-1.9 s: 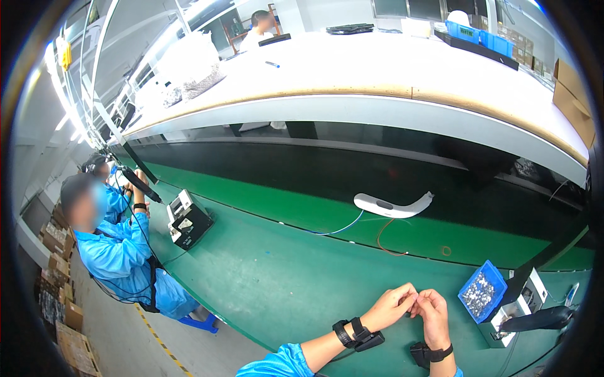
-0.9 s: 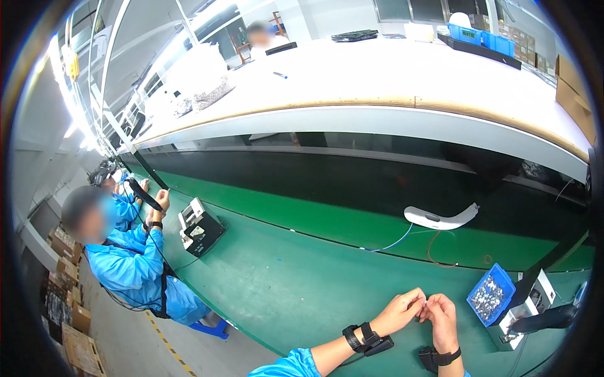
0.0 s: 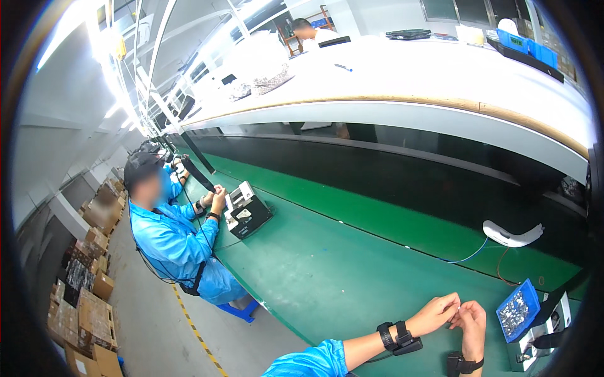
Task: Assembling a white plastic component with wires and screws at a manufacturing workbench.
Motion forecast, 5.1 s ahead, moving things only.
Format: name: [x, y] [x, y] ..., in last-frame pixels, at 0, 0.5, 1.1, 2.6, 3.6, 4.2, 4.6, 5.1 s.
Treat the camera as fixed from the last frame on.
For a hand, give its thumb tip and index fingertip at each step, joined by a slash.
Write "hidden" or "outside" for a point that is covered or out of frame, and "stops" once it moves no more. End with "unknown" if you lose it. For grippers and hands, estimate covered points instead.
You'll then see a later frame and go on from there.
left hand: [458, 304]/[454, 310] [458, 304]/[454, 310] [430, 314]/[433, 313] [461, 303]/[457, 301] [450, 305]/[451, 301] [464, 302]/[461, 303] stops

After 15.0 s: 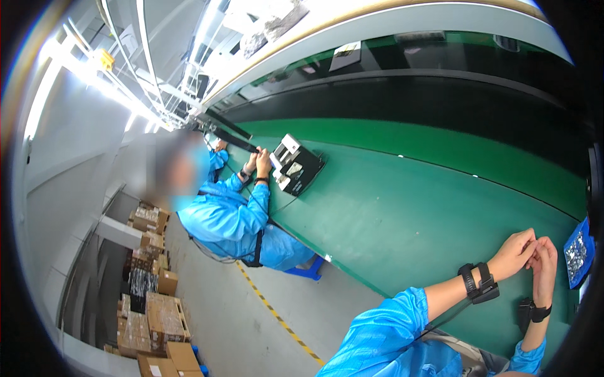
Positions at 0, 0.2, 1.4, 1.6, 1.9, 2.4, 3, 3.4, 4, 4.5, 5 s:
left hand: [535, 241]/[530, 247] [536, 242]/[530, 249] [534, 243]/[529, 249] [534, 242]/[529, 248] [535, 242]/[530, 247] [532, 246]/[526, 250] [525, 247]/[520, 252] [524, 247]/[520, 252] [528, 253]/[523, 256] stops
right hand: [540, 240]/[537, 248] [540, 241]/[537, 247] [539, 243]/[535, 249] [539, 241]/[536, 246] [556, 245]/[559, 222] unknown

